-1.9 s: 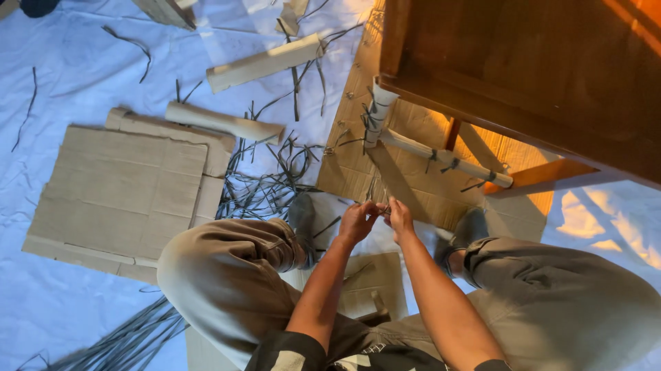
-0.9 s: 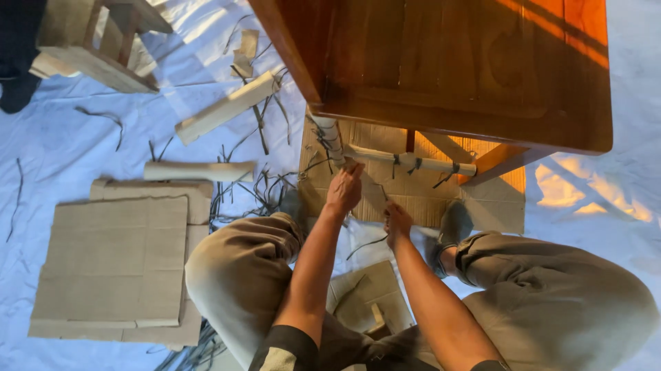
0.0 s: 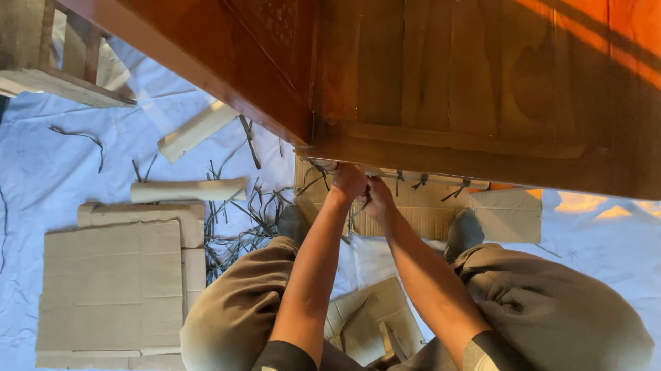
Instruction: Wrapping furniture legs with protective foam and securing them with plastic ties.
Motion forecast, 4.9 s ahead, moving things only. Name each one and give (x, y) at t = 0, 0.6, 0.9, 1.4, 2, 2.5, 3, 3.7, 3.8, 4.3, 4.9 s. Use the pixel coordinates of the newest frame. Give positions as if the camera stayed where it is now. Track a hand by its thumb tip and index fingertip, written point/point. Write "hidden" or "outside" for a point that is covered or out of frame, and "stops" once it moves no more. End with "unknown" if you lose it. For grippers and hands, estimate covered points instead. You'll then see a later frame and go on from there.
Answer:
dark plastic tie: (366, 196) (362, 198) (359, 182) (358, 164) (365, 167) (365, 174) (366, 171) (353, 178) (352, 176) (354, 173) (357, 175)
left hand: (360, 173)/(360, 173) (366, 165)/(359, 169) (361, 167)/(356, 170) (360, 168)/(359, 172) (362, 169)/(362, 162) (366, 169)/(364, 163) (366, 168)/(364, 164) (350, 182)/(348, 180) (350, 182)/(348, 180) (352, 183)/(350, 182) (354, 188)/(350, 184)
right hand: (362, 177)/(363, 178) (362, 182)/(356, 184) (358, 192)/(355, 190) (361, 156)/(362, 162) (369, 150)/(368, 153) (371, 176)/(369, 173) (367, 174)/(365, 174) (352, 189)/(351, 192) (351, 191)/(349, 192) (358, 184)/(356, 183) (357, 171)/(357, 170)

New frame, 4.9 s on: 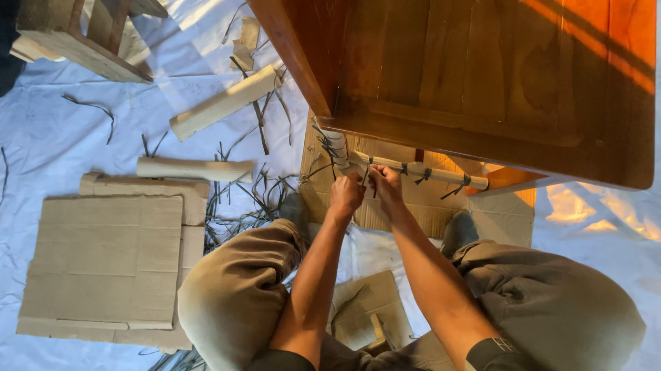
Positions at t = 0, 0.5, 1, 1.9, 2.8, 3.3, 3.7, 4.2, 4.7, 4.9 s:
left hand: (363, 185)/(360, 181) (366, 162)/(368, 160) (362, 165)/(370, 164) (363, 164)/(365, 163) (368, 160)/(364, 163) (359, 156)/(359, 156) (361, 154)/(360, 156) (363, 157)/(364, 157) (369, 165)/(369, 166) (368, 164)/(370, 162)
right hand: (369, 168)/(369, 167) (368, 169)/(367, 166) (370, 168)/(368, 169) (366, 171)/(366, 172) (367, 167)/(369, 167) (365, 181)/(367, 178) (364, 183)/(365, 180) (367, 180)/(367, 176) (368, 167)/(366, 162) (364, 167)/(366, 164)

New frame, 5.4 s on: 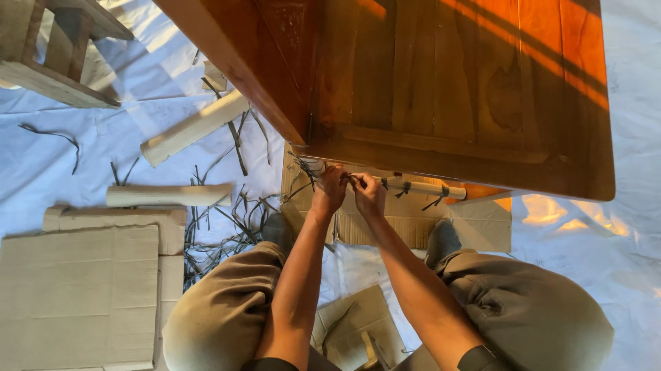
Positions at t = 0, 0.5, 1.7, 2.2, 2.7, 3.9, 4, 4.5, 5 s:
dark plastic tie: (348, 177) (347, 175) (344, 175) (344, 177) (344, 176) (344, 171) (345, 171) (348, 172) (358, 197)
left hand: (348, 179)/(348, 176) (348, 179)/(347, 178) (348, 177)/(349, 177) (347, 177)/(349, 176) (346, 182)/(348, 179) (342, 169)/(341, 165) (341, 169)/(341, 165) (345, 171)/(349, 161) (337, 184)/(340, 170)
right hand: (352, 179)/(351, 178) (353, 179)/(352, 178) (350, 181)/(351, 181) (350, 180)/(349, 178) (352, 181)/(351, 179) (352, 192)/(354, 191) (352, 192)/(354, 192) (354, 211)/(355, 209) (410, 195)/(410, 197)

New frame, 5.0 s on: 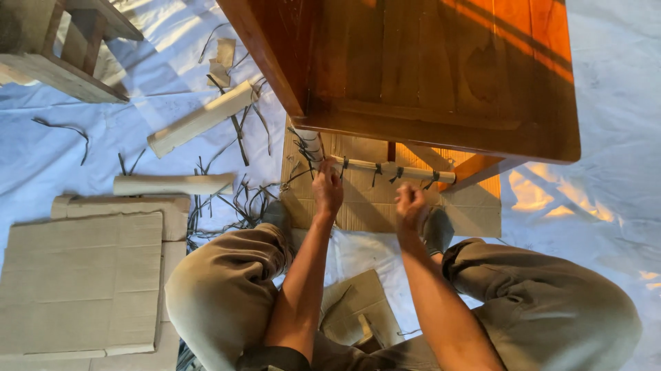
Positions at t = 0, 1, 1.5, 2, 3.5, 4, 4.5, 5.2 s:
polished wooden chair: (429, 72) (432, 72) (407, 60) (384, 50) (387, 89) (349, 69) stops
large corrugated cardboard sheet: (393, 185) (393, 185) (382, 173) (367, 157) (369, 181) (315, 126) stops
left hand: (333, 174)/(337, 160) (335, 155)/(305, 134) (316, 125)/(283, 102) (290, 92)/(267, 66) (405, 188)/(411, 181) (370, 217)/(373, 214) (328, 232)/(329, 229) (302, 256)/(303, 251)
right hand: (404, 185)/(404, 187) (589, 140)/(570, 122) (540, 122)/(537, 114) (511, 109)/(504, 106) (478, 177)/(456, 182) (408, 198)/(403, 199) (324, 220)/(326, 219) (292, 243)/(294, 241)

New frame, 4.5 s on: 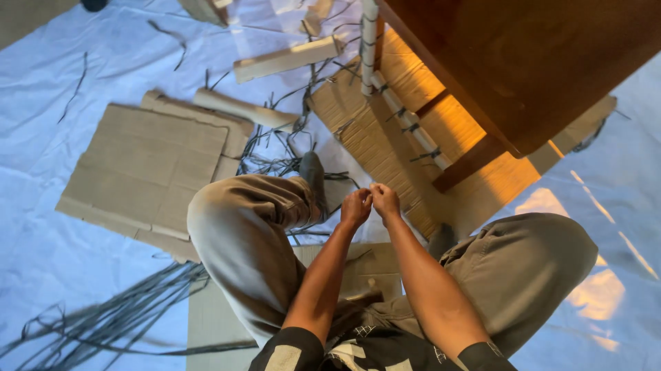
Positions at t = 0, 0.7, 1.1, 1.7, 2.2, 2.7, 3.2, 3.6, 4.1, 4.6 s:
long cardboard sleeve: (286, 60) (286, 60) (286, 60) (286, 60) (286, 60) (286, 60) (286, 60) (273, 88) (262, 135) (276, 110)
rolled cardboard sleeve: (245, 110) (245, 110) (245, 110) (245, 110) (245, 110) (245, 110) (245, 110) (221, 121) (210, 100) (195, 92)
left hand: (371, 196)/(372, 195) (340, 211)/(341, 208) (328, 211)/(329, 207) (281, 156)/(283, 150) (226, 129)/(227, 125) (237, 146)/(237, 129) (245, 145)/(241, 128) (247, 147)/(244, 130) (249, 148)/(249, 136) (238, 111)/(235, 110)
right hand: (370, 186)/(371, 187) (335, 197)/(335, 197) (330, 198)/(332, 198) (294, 138)/(297, 137) (280, 84)/(282, 83) (291, 89)/(292, 80) (281, 75)/(273, 50) (284, 90)/(283, 76) (259, 144)/(267, 137) (261, 124)/(277, 119)

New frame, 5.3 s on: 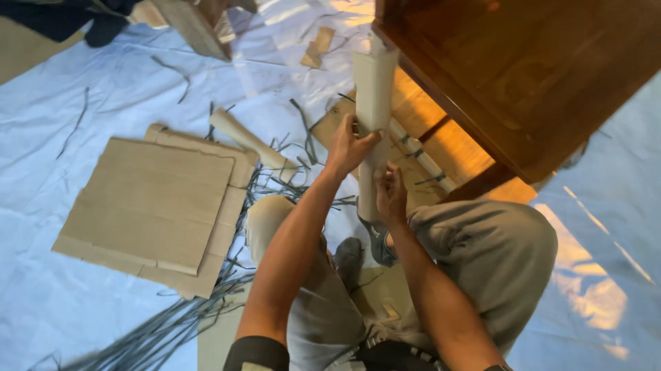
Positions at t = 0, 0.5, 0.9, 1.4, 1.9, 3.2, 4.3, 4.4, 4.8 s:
long cardboard sleeve: (373, 134) (450, 160) (471, 196) (463, 186) (463, 187) (463, 191) (451, 183) stops
left hand: (381, 135)/(364, 124) (447, 181)/(435, 164) (466, 213)/(458, 192) (470, 199)/(457, 174) (468, 198)/(456, 169) (411, 198)/(411, 178) (354, 234)/(347, 216) (356, 232)/(347, 218) (369, 224)/(364, 215)
right hand: (378, 173)/(381, 167) (459, 179)/(455, 172) (476, 210)/(476, 206) (479, 196)/(481, 194) (485, 192)/(486, 190) (453, 192)/(491, 188) (396, 228)/(401, 229) (396, 229)/(401, 229) (394, 227)/(397, 225)

